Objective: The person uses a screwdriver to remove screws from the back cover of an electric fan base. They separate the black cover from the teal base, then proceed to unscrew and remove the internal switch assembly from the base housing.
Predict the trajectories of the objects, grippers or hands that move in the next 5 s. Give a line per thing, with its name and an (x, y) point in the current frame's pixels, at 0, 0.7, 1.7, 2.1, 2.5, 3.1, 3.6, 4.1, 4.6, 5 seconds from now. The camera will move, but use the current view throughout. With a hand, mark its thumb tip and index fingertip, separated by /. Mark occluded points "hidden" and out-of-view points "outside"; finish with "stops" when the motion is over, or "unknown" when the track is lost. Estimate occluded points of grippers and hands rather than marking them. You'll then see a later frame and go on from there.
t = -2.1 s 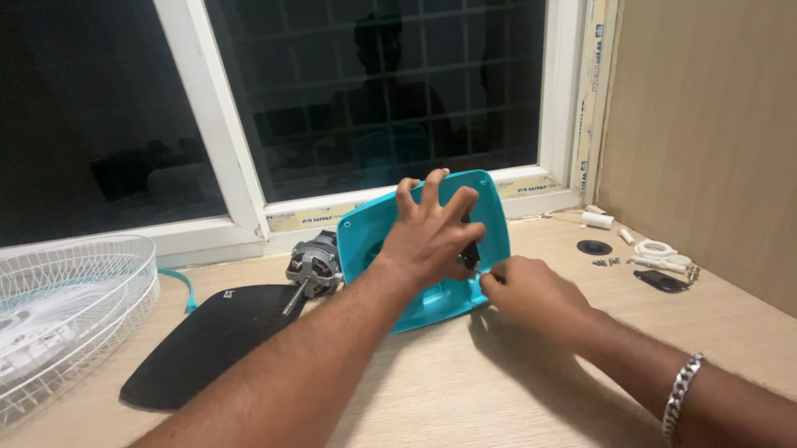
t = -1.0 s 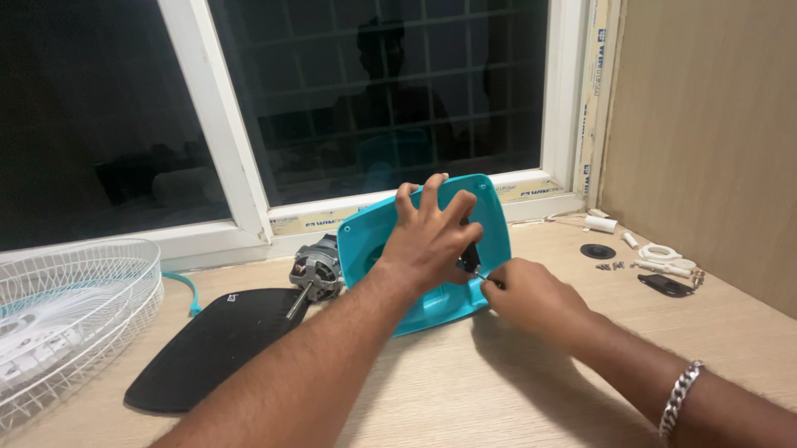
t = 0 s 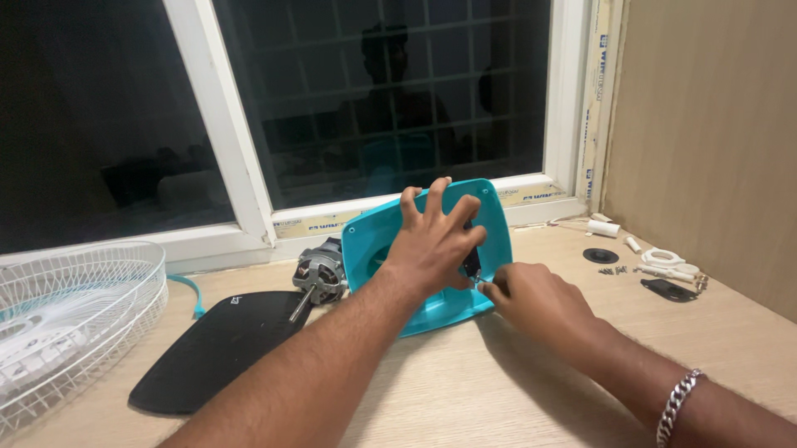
green-handled screwdriver: (487, 286) (496, 283) (514, 313) (515, 313) (514, 311) (520, 311) (496, 283) (517, 315) (497, 283) (504, 292)
right hand: (487, 290)/(503, 301) (490, 292)/(494, 287) (494, 282)/(483, 299) (493, 284)/(484, 302) (493, 286)/(487, 304) (489, 283)/(493, 293) (490, 293)/(501, 276) (487, 285)/(491, 304) (492, 291)/(499, 287) (487, 275)/(490, 288)

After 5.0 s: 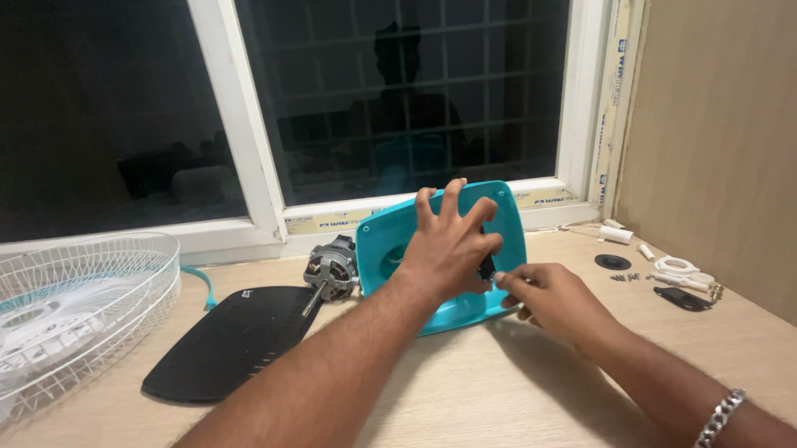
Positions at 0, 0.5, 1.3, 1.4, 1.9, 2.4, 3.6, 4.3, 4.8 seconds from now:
green-handled screwdriver: (513, 296) (530, 313) (525, 316) (526, 317) (512, 287) (511, 277) (510, 274) (502, 274) (501, 273)
left hand: (481, 295)/(482, 257) (482, 298)/(479, 259) (481, 298)/(479, 256) (481, 296)/(479, 256) (477, 291)/(480, 255) (470, 295)/(490, 247) (467, 291)/(483, 254) (462, 294)/(492, 247) (453, 291)/(497, 242)
right hand: (497, 279)/(499, 292) (507, 291)/(499, 313) (499, 295)/(498, 302) (499, 294)/(499, 298) (509, 296)/(506, 281) (486, 288)/(506, 299) (489, 281)/(502, 294) (495, 292)/(505, 285) (492, 293)/(507, 287)

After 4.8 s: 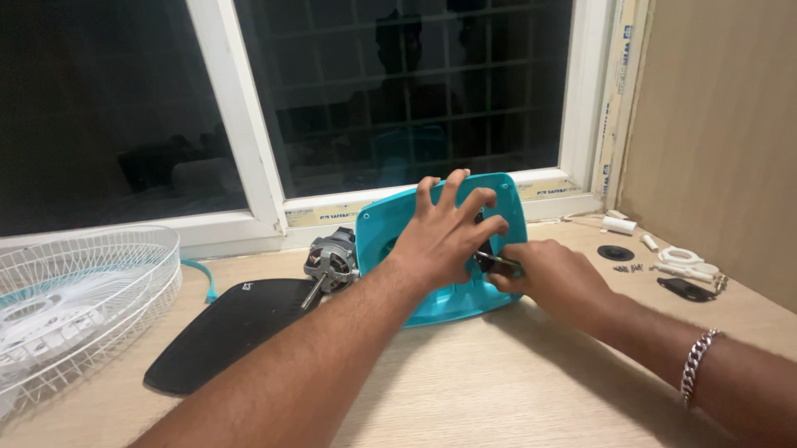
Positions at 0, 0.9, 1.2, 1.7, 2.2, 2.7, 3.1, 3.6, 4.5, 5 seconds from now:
left hand: (457, 281)/(502, 232) (458, 285)/(501, 231) (461, 283)/(503, 229) (461, 285)/(502, 230) (459, 276)/(499, 228) (454, 263)/(487, 229) (466, 292)/(469, 253) (483, 298)/(467, 285) stops
right hand: (496, 283)/(511, 277) (491, 281)/(505, 267) (494, 277)/(500, 265) (491, 279)/(507, 276) (493, 282)/(494, 271) (492, 277)/(509, 277) (490, 279)/(507, 283) (487, 281)/(502, 272) (495, 274)/(501, 270) (493, 275)/(511, 281)

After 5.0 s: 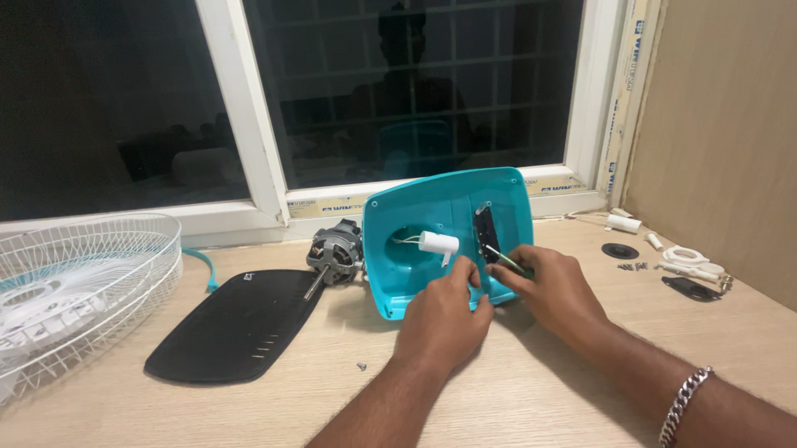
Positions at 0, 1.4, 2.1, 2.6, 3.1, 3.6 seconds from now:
green-handled screwdriver: (516, 265) (373, 298) (328, 284) (300, 295) (286, 332) (286, 334)
black base cover plate: (234, 325) (234, 325) (234, 325) (244, 322) (248, 337) (246, 335)
small metal screw: (361, 366) hidden (290, 303) hidden hidden hidden
left hand: (485, 300)/(472, 285) (357, 366)/(371, 323) (294, 306)/(271, 236) (240, 347)/(222, 290) (255, 372)/(236, 336) (255, 371)/(256, 354)
right hand: (495, 274)/(512, 280) (352, 315)/(352, 315) (304, 296)/(305, 307) (278, 316)/(281, 322) (276, 350)/(276, 347) (287, 346)/(275, 344)

